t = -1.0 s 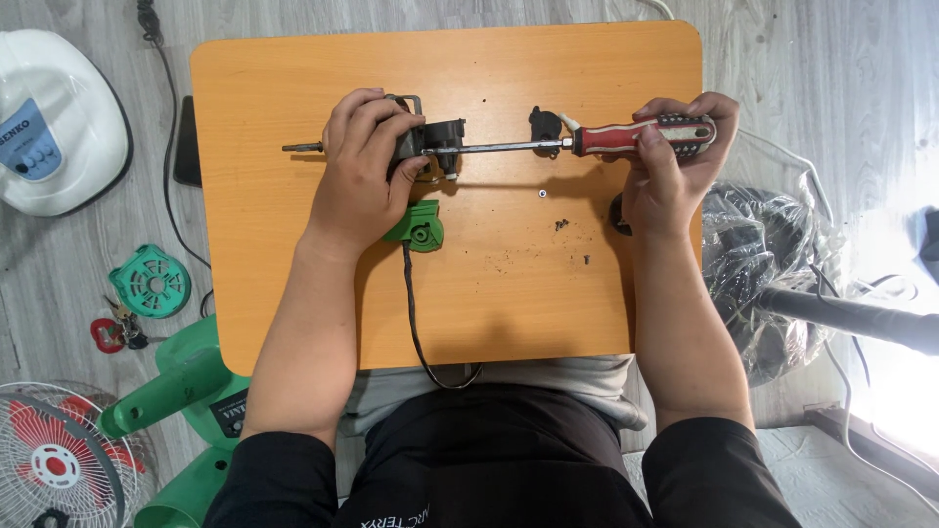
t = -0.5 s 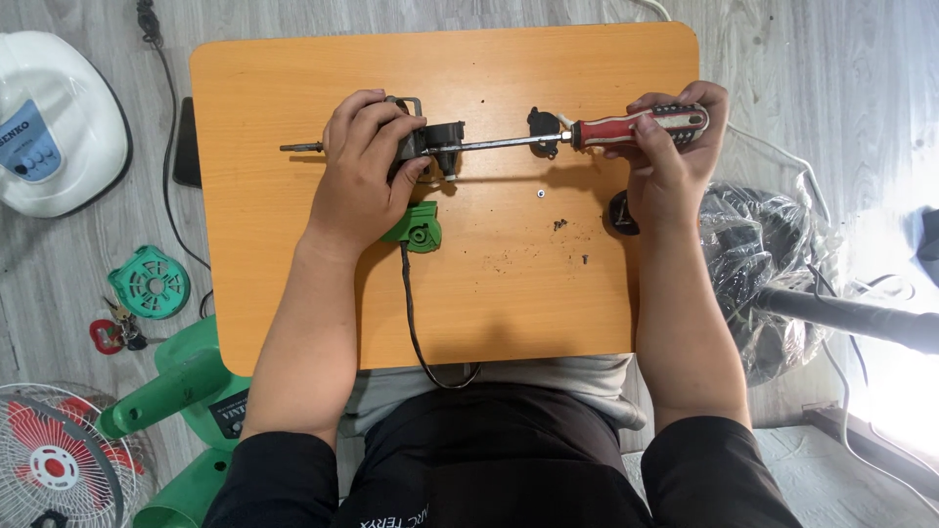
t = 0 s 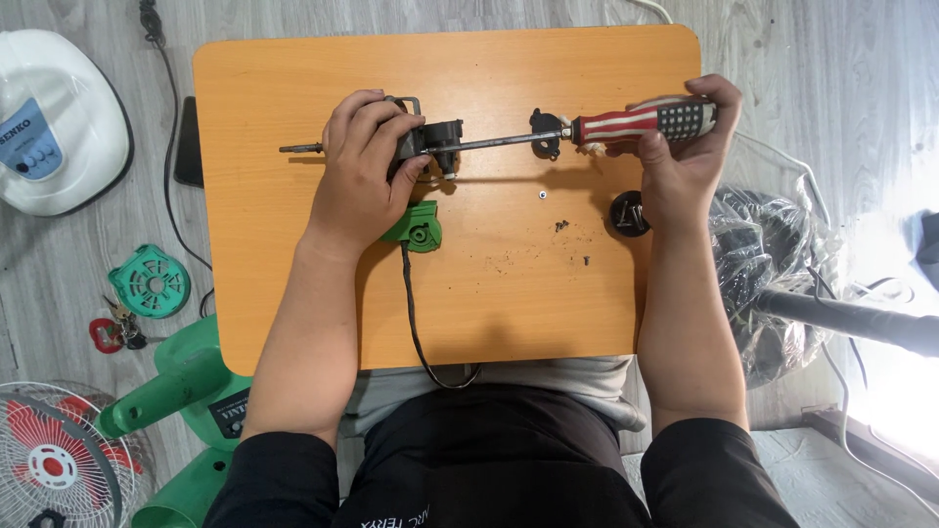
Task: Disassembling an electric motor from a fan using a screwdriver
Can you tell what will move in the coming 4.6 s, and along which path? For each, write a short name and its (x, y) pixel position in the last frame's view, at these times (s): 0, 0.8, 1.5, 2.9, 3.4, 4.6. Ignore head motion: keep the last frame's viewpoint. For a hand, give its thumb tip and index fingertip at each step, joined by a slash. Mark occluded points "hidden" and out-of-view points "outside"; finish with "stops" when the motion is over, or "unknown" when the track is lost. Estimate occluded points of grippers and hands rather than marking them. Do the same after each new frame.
screwdriver with American flag handle: (588, 129) (588, 138) (589, 135) (605, 129) (607, 132) (605, 137)
left hand: (423, 150)/(418, 121) (423, 153)/(418, 123) (426, 157)/(419, 125) (445, 159)/(428, 141) (444, 165)/(434, 163) (419, 165)/(424, 178)
right hand: (649, 135)/(691, 92) (668, 134)/(681, 102) (652, 131)/(695, 104) (683, 122)/(709, 98) stops

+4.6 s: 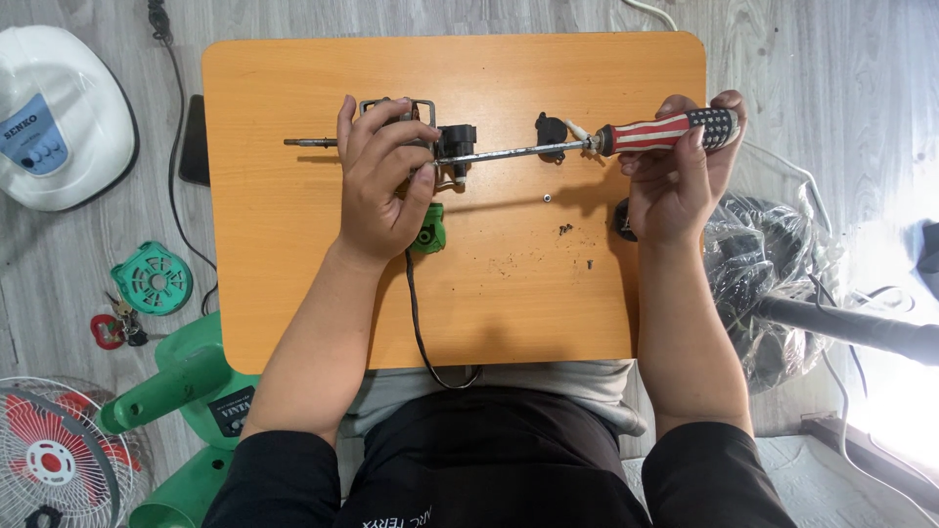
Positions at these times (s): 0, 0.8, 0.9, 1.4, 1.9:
left hand: (426, 164)/(430, 177) (428, 160)/(430, 170) (426, 159)/(430, 167) (425, 169)/(427, 160) (453, 169)/(446, 121)

